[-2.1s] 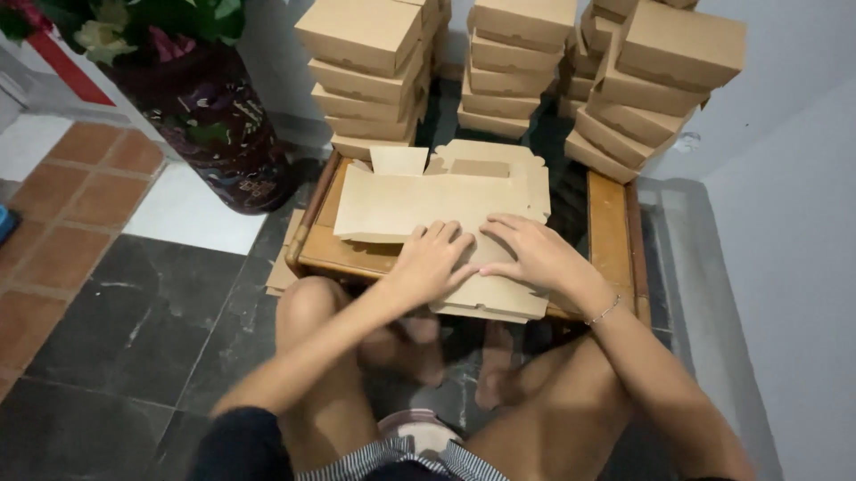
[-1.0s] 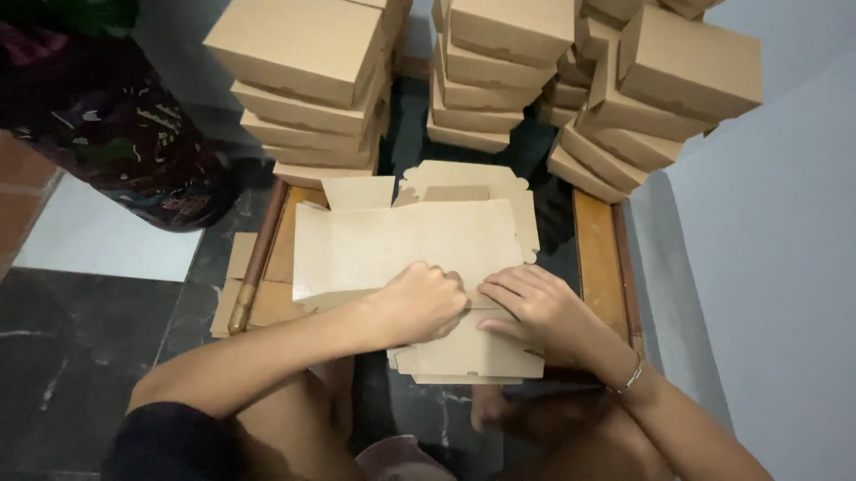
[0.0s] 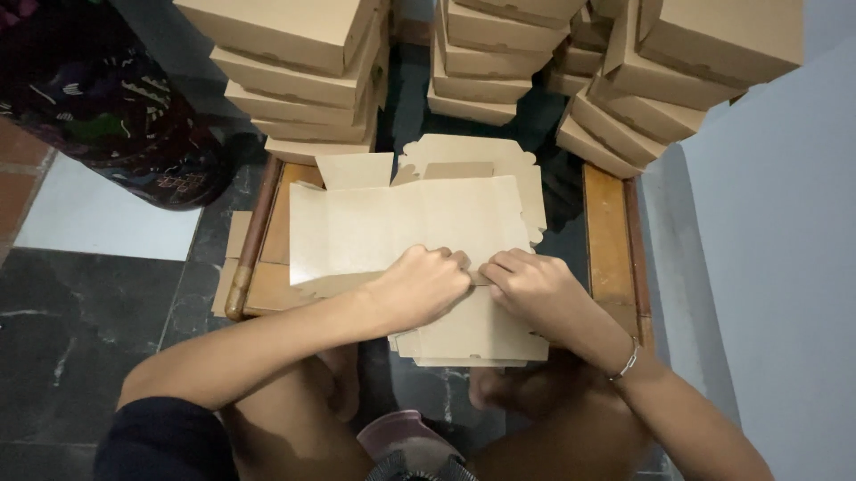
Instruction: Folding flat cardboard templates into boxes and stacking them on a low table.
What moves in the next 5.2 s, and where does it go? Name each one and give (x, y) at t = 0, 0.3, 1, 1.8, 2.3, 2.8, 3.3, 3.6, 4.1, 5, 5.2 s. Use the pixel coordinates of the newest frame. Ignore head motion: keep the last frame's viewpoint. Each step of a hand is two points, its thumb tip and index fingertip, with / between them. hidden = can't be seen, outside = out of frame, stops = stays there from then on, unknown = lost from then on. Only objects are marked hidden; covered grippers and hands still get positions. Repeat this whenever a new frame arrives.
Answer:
left hand: (451, 284)/(450, 278) (450, 282)/(452, 281) (449, 261)/(463, 253) (452, 263)/(476, 244) (451, 263)/(475, 242) (448, 264)/(470, 229) (448, 251)/(466, 225) (442, 250)/(465, 230) (440, 245)/(464, 230) (451, 258)/(468, 225) (453, 259)/(470, 225)
right hand: (493, 274)/(494, 276) (489, 272)/(488, 279) (488, 255)/(486, 246) (499, 252)/(498, 229) (498, 265)/(497, 227) (480, 268)/(487, 227) (450, 272)/(457, 202) (438, 285)/(414, 165) (427, 279)/(414, 172) (486, 272)/(497, 166) (487, 270)/(497, 173)

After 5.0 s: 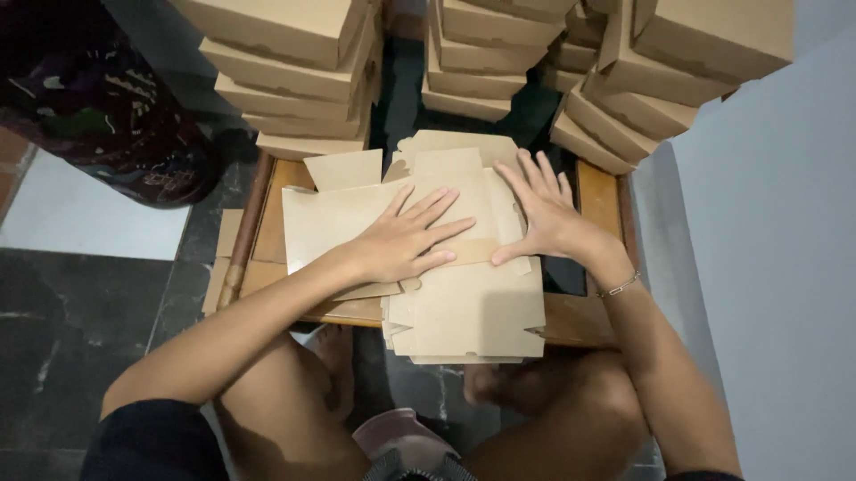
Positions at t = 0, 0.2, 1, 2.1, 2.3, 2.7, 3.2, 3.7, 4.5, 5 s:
flat cardboard box template with creased flaps: (404, 224) (405, 227) (412, 214) (409, 222) (405, 223) (385, 225) (375, 218) stops
left hand: (452, 256)/(468, 223) (454, 257)/(470, 222) (497, 262)/(500, 210) (485, 265)/(487, 203) (472, 268)/(473, 202) (440, 274)/(452, 202) (455, 256)/(459, 197) (455, 259)/(467, 228) (472, 272)/(474, 253) (477, 279)/(477, 269)
right hand: (487, 269)/(497, 162) (488, 267)/(497, 169) (487, 265)/(496, 176) (495, 210)/(488, 185) (494, 210)/(486, 185) (500, 212)/(497, 186) (498, 293)/(481, 221) (502, 261)/(493, 247) (494, 238)/(493, 245) (489, 241)/(492, 203)

